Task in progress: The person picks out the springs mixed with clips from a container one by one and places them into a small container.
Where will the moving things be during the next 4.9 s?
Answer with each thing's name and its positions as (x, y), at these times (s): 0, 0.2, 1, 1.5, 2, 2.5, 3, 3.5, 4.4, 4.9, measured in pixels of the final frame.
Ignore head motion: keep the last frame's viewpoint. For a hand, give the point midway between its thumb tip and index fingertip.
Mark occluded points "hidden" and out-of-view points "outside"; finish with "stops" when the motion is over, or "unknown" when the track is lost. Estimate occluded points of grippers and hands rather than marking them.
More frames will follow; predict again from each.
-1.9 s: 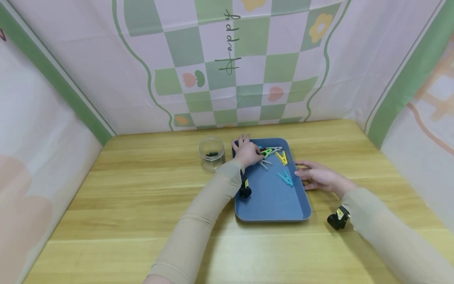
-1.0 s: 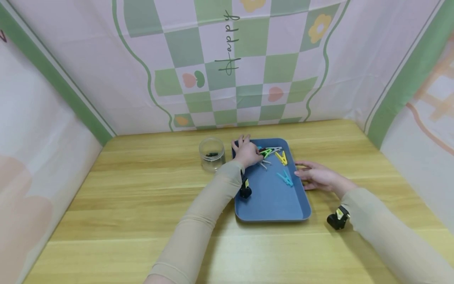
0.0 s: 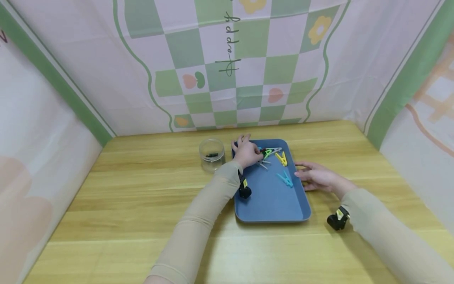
dark green spring: (262, 152) (262, 151) (265, 150) (262, 150) (254, 151) (240, 149) (227, 147) (220, 147) (211, 146) (212, 147)
left hand: (269, 157) (270, 156) (271, 154) (268, 154) (260, 154) (247, 152) (234, 151) (227, 150) (218, 149) (219, 150)

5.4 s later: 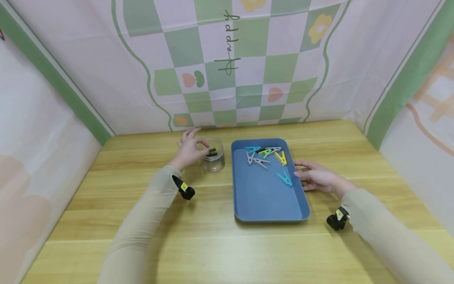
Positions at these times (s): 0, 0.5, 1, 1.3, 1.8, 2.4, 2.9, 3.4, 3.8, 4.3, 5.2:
left hand: (218, 150) (219, 148) (219, 146) (221, 144) (235, 140) (258, 139) (270, 141) (271, 144) (270, 148) stops

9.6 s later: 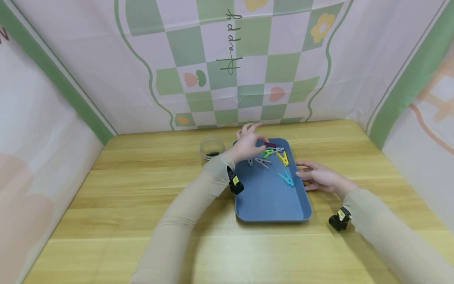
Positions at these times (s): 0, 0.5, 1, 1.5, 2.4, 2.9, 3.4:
dark red spring: (270, 145) (264, 144) (254, 144) (237, 142) (210, 147) (210, 148) hidden
left hand: (276, 146) (269, 145) (259, 144) (242, 143) (216, 148) stops

